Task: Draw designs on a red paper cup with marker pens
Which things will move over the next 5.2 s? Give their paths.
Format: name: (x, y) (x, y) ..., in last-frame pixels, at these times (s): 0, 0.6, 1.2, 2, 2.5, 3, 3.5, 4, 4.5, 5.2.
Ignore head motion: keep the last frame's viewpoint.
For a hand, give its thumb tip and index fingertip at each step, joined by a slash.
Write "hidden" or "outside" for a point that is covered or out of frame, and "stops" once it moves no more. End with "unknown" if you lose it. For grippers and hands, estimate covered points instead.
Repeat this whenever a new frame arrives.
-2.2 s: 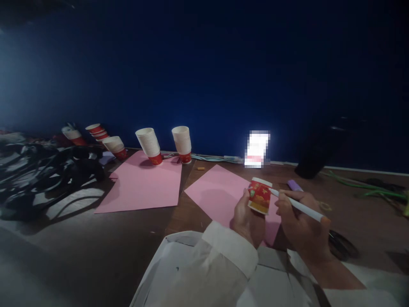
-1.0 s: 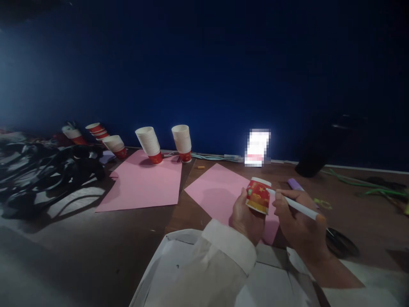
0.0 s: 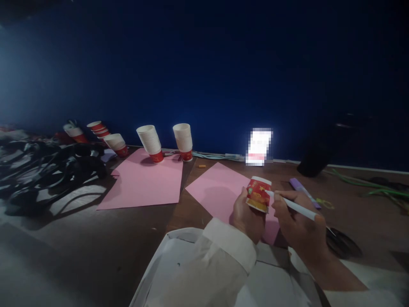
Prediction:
white marker with orange end: (295, 206) (294, 207) (304, 209) (297, 208) (299, 209) (294, 207) (294, 207) (294, 207) (295, 207) (304, 209)

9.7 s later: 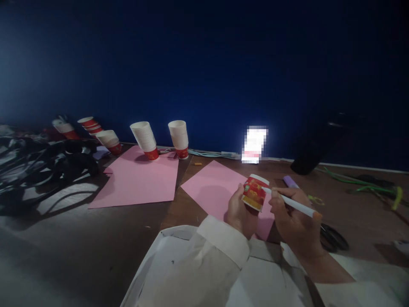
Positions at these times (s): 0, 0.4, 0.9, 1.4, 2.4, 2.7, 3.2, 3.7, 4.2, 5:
white marker with orange end: (292, 203) (292, 203) (292, 204) (292, 202) (298, 204) (297, 204) (293, 203) (291, 204) (289, 205) (294, 192)
right hand: (273, 193)/(273, 192) (273, 193)/(274, 193) (274, 193)/(274, 193) (273, 192)/(274, 193) (278, 192)/(277, 191) (276, 192)/(276, 191) (273, 193)/(275, 193) (272, 194)/(272, 193) (270, 195)/(271, 193) (282, 180)/(277, 179)

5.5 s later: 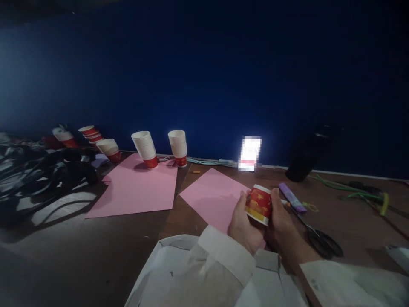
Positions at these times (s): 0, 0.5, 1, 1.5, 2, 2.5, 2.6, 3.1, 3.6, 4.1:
red patterned paper cup: (259, 205) (262, 202) (256, 198) stops
white marker with orange end: (284, 203) (294, 203) (306, 204) (296, 210) (293, 210) (291, 207) (291, 208) (289, 208) stops
left hand: (245, 191)/(255, 190) (275, 205)/(268, 198) (259, 196)/(261, 195) stops

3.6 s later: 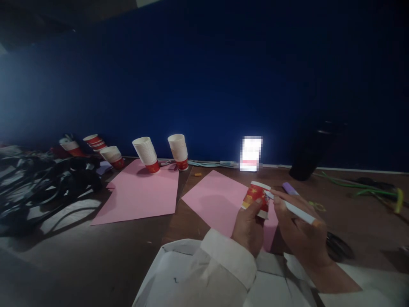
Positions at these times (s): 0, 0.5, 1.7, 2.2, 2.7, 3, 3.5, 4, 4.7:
right hand: (276, 201)/(270, 193) (274, 202)/(269, 193) (271, 204)/(265, 198) (269, 205)/(264, 201) (272, 204)/(267, 196) (278, 200)/(273, 192) (277, 200)/(272, 195) stops

